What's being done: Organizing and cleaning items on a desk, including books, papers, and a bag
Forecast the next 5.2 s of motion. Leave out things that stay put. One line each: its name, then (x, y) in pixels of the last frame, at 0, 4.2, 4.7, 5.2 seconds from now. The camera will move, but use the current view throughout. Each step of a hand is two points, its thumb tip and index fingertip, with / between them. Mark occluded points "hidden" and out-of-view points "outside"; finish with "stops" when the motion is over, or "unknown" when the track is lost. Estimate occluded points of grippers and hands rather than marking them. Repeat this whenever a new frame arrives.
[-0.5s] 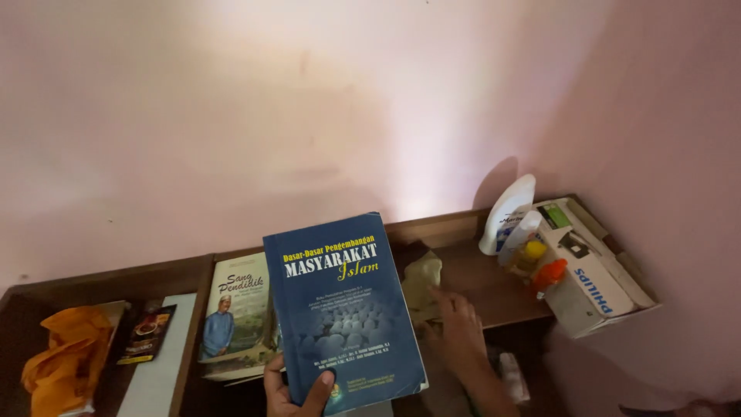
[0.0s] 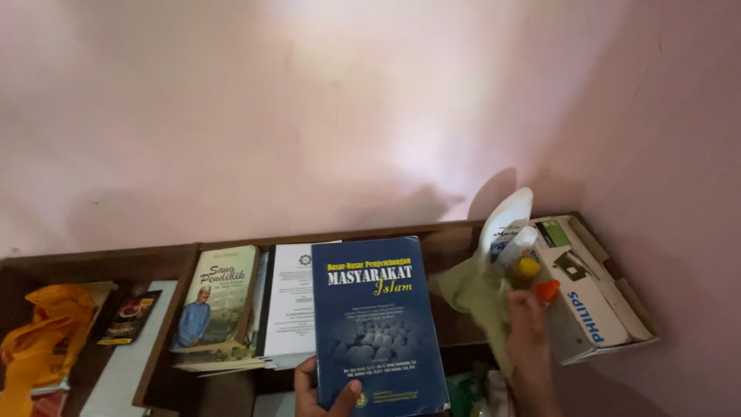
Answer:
blue Masyarakat Islam book: (376, 324) (412, 324) stops
olive green cloth: (479, 301) (424, 318) (419, 314) (422, 326)
right hand: (510, 303)/(505, 298) (417, 364)/(424, 343) (421, 344)/(420, 342) (449, 320)/(445, 324)

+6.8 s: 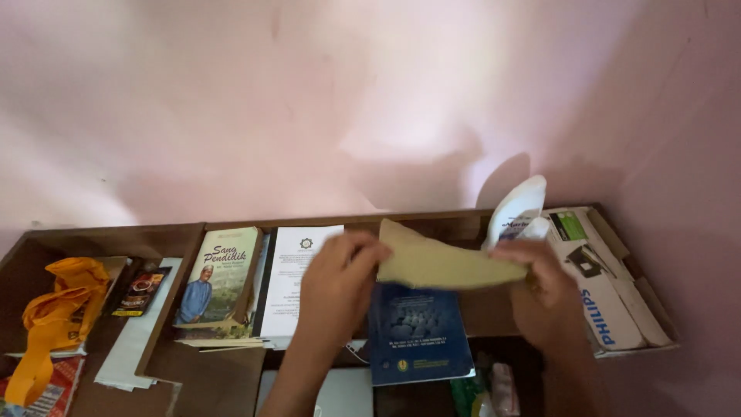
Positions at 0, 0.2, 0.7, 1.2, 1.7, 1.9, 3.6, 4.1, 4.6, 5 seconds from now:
olive green cloth: (446, 262) (426, 302) (422, 319) (414, 303) (424, 326) (434, 323) (426, 313) (423, 296) (424, 322) (423, 331)
left hand: (374, 260)/(383, 249) (379, 347)/(387, 329) (373, 387)/(383, 358) (371, 354)/(379, 343) (365, 351)/(387, 345) (365, 350)/(390, 344) unknown
right hand: (505, 269)/(496, 255) (487, 338)/(467, 331) (442, 314)/(428, 304) (385, 312)/(393, 275) (406, 355)/(399, 313) (412, 344)/(414, 298) (406, 352)/(402, 310) (393, 300)/(403, 268) (401, 363)/(396, 320) (399, 380)/(395, 335)

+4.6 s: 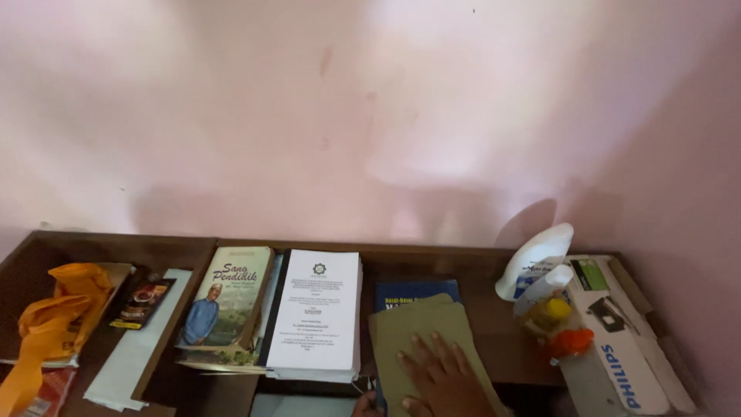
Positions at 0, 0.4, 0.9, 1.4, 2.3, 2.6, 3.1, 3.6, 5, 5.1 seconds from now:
blue Masyarakat Islam book: (424, 350) (423, 346) (419, 348) (422, 346) (418, 338) (423, 331) (444, 351) (433, 359) stops
olive green cloth: (428, 359) (428, 370) (410, 344) (434, 322) (475, 359) (481, 387) (442, 355) (452, 333) (405, 365) (405, 353)
left hand: (386, 406)/(387, 389) (374, 390)/(397, 373) (364, 385)/(384, 385) (393, 405)/(372, 386) (409, 407)/(421, 359) (405, 402)/(428, 357) (400, 367)/(412, 367) (385, 376)/(400, 374) (372, 377)/(390, 353) (365, 377)/(394, 360)
right hand: (402, 401)/(400, 355) outside/(398, 372) (381, 355)/(370, 326) (413, 315)/(411, 287) (468, 358)/(464, 334) (506, 367)/(486, 368) (443, 383)/(422, 353) (430, 349)/(424, 318) (389, 403)/(376, 367) (390, 386)/(378, 349)

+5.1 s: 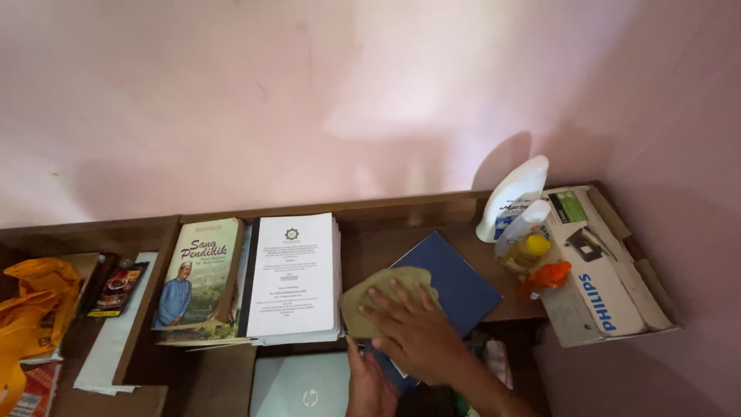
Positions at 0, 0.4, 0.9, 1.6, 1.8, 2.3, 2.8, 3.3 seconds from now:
olive green cloth: (389, 307) (427, 263) (449, 270) (430, 319) (430, 330) (462, 290) (458, 275) (430, 295)
left hand: (352, 334)/(381, 315) (392, 341)/(384, 324) (390, 338)/(383, 322) (392, 341)/(387, 321) (393, 340)/(386, 321) (395, 336)/(389, 318) stops
right hand: (376, 341)/(361, 307) (403, 281)/(401, 249) (422, 283)/(427, 253) (418, 356)/(409, 325) (418, 373)/(409, 340) (454, 318)/(443, 297) (435, 291)/(436, 262) (412, 324)/(409, 288)

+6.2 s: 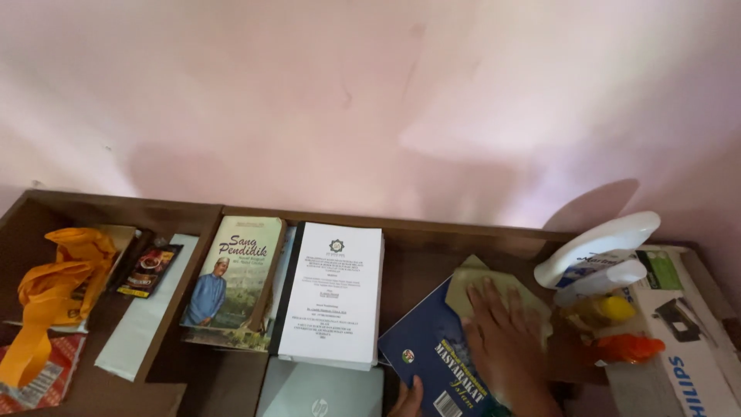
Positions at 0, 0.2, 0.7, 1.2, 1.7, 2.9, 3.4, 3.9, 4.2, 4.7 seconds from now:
blue Masyarakat Islam book: (461, 346) (461, 344) (460, 342) (459, 340) (460, 339) (503, 357) (466, 339) (462, 329) (460, 332) (459, 342)
olive green cloth: (496, 303) (493, 295) (484, 298) (520, 320) (456, 313) hidden (541, 372) (452, 339) (440, 324) (471, 292)
right hand: (466, 322)/(471, 288) (463, 314)/(472, 279) (454, 330)/(455, 292) (492, 347)/(497, 310) (429, 341)/(429, 302) unknown

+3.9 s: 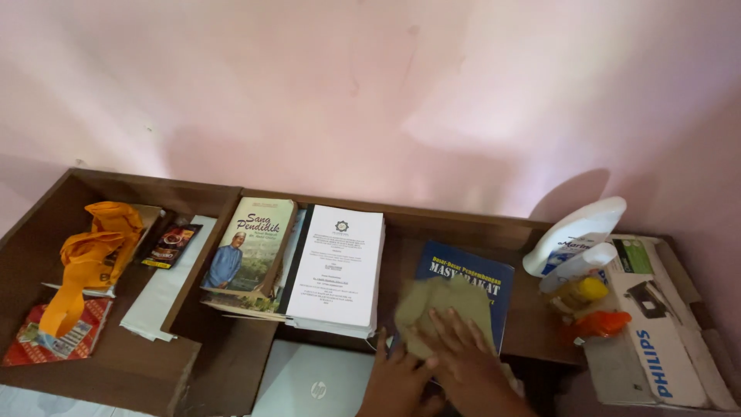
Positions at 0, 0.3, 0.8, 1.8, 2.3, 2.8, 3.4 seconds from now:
blue Masyarakat Islam book: (453, 312) (451, 315) (448, 322) (460, 323) (451, 333) (413, 322) (269, 268)
olive green cloth: (442, 319) (432, 305) (461, 278) (491, 280) (500, 277) (512, 274) (489, 267)
left hand: (440, 392)/(447, 348) (432, 390)/(433, 348) (423, 365)/(423, 341) (434, 369)/(422, 333) (422, 392)/(412, 343) (340, 392)/(347, 357) (224, 317)/(227, 290)
right hand: (436, 353)/(424, 320) (420, 340)/(403, 314) (439, 294)/(436, 266) (476, 292)/(474, 268) (495, 289)/(493, 273) (486, 303)/(486, 277) (471, 297)/(474, 278)

